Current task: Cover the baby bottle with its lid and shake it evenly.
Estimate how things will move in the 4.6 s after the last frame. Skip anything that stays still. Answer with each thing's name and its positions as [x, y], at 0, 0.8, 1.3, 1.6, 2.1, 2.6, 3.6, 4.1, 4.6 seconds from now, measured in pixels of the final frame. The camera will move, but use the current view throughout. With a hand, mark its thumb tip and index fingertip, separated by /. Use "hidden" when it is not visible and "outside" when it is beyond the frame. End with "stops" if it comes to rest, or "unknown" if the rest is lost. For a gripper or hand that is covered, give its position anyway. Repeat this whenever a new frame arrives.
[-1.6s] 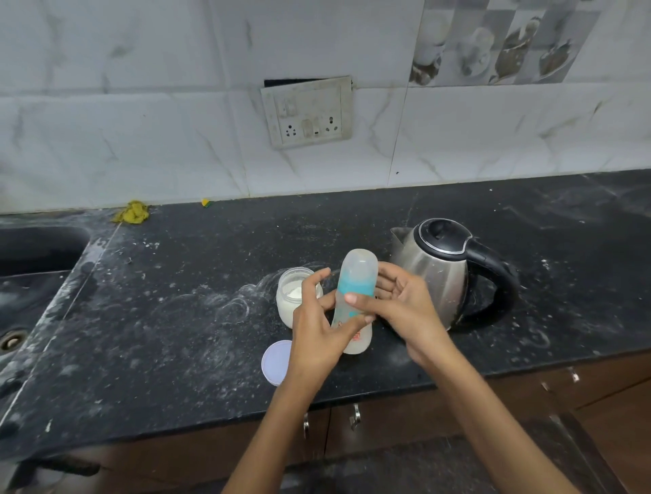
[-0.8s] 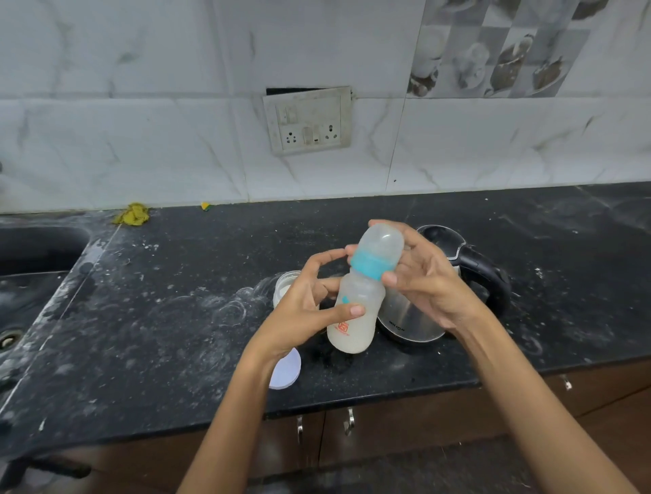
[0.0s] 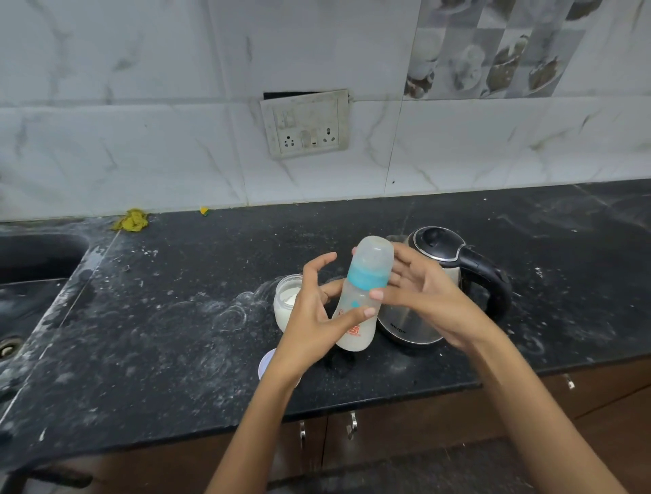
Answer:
baby bottle with blue collar: [362, 294] [369, 304] [370, 309] [367, 316] [358, 306] [377, 319] [427, 331] [441, 340] [416, 364]
left hand: [370, 310]/[336, 255] [378, 321]/[342, 264] [384, 324]/[350, 272] [376, 329]/[345, 270] [365, 309]/[355, 281] [342, 307]/[342, 289] [373, 395]/[361, 360] [369, 386]/[358, 359] [364, 387]/[356, 358]
right hand: [368, 296]/[364, 254] [367, 308]/[368, 267] [363, 295]/[365, 260] [376, 292]/[369, 248] [362, 345]/[373, 269] [377, 333]/[396, 276] [420, 347]/[442, 296] [436, 355]/[462, 300] [418, 375]/[439, 314]

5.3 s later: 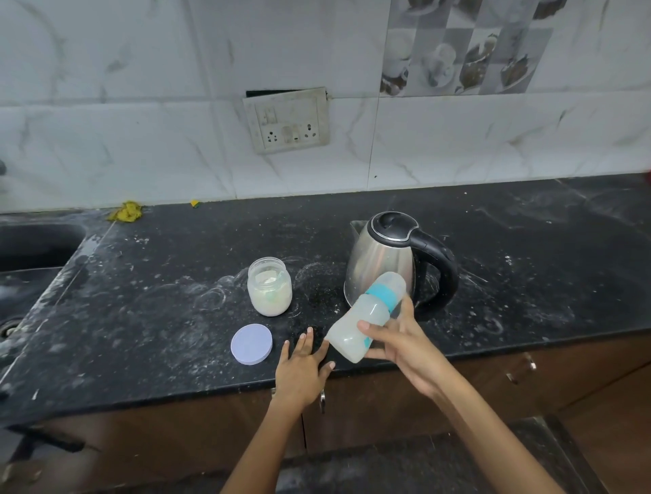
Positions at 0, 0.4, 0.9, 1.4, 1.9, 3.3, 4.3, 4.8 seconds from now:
baby bottle with blue collar: [366, 317] [355, 334] [350, 339] [354, 333] [379, 313] [358, 338] [372, 334] [380, 319]
right hand: [359, 330]/[377, 287] [349, 348]/[377, 281] [350, 354]/[377, 282] [352, 348]/[385, 281] [370, 323]/[401, 280] [357, 349]/[382, 291] [362, 325]/[360, 318] [362, 324]/[404, 279]

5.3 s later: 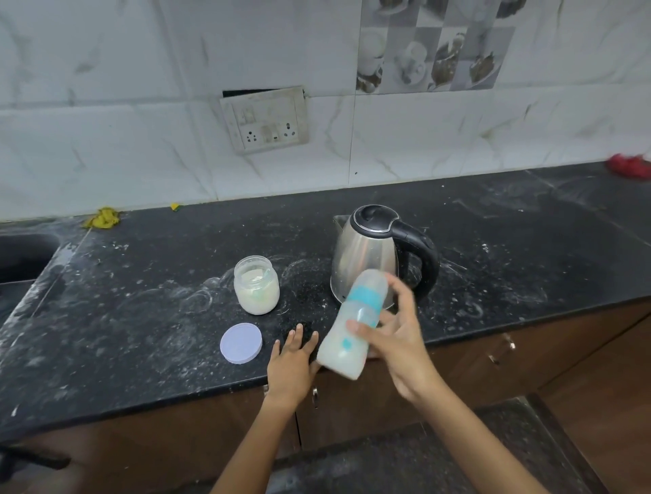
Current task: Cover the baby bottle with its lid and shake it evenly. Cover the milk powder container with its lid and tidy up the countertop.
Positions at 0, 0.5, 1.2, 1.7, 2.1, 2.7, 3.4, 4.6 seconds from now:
baby bottle with blue collar: [354, 325] [364, 309] [354, 342] [372, 300] [368, 313] [386, 302] [344, 317] [341, 313]
lavender round lid: [241, 343] [241, 343] [241, 343] [241, 343] [241, 343] [241, 343] [241, 343] [249, 324]
left hand: [317, 355]/[314, 327] [320, 353]/[314, 325] [318, 355]/[314, 326] [320, 352]/[314, 326] [320, 353]/[315, 326] [321, 352]/[315, 325] [321, 352]/[314, 325] [260, 325]/[224, 302]
right hand: [341, 329]/[377, 278] [359, 300]/[393, 275] [352, 353]/[369, 288] [361, 313]/[398, 261] [360, 322]/[396, 276] [374, 308]/[411, 278] [336, 336]/[354, 292] [256, 332]/[265, 308]

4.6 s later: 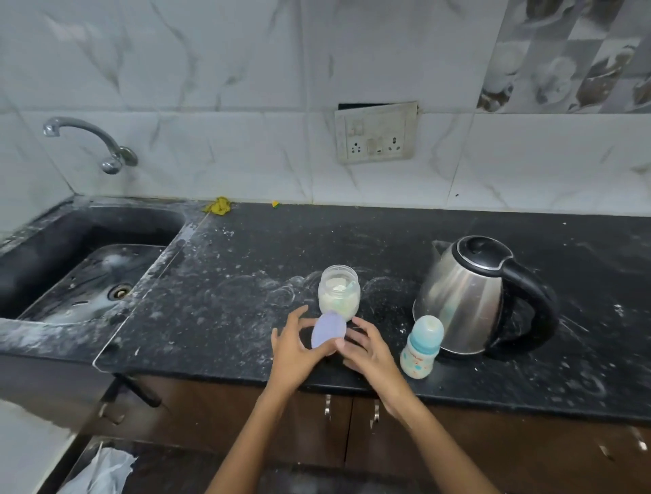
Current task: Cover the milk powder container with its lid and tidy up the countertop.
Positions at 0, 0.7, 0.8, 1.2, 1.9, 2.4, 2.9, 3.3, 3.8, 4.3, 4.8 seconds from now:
baby bottle with blue collar: [421, 347] [421, 347] [421, 347] [421, 347] [421, 347] [421, 347] [421, 347] [421, 347] [420, 347] [385, 309] [383, 304]
lavender round lid: [329, 332] [349, 272] [345, 273] [324, 288] [326, 286] [325, 289] [320, 288] stops
glass jar of milk powder: [339, 293] [337, 293] [336, 295] [324, 307] [327, 308] [325, 307] [319, 307] [325, 302] stops
left hand: [341, 338]/[309, 305] [353, 301]/[331, 272] [350, 302]/[330, 274] [333, 314]/[316, 285] [334, 314]/[315, 288] [334, 314]/[314, 286] [324, 318]/[312, 288] [329, 311]/[327, 279] [320, 306]/[328, 288] [318, 308]/[332, 291] [318, 304]/[332, 291]
right hand: [336, 343]/[346, 320] [335, 281]/[350, 248] [333, 284]/[346, 252] [319, 303]/[318, 266] [316, 293]/[339, 275] [316, 306]/[319, 269] [305, 298]/[321, 263] [326, 303]/[338, 270] [405, 347]/[443, 315] [375, 314]/[398, 280] [374, 310]/[395, 275]

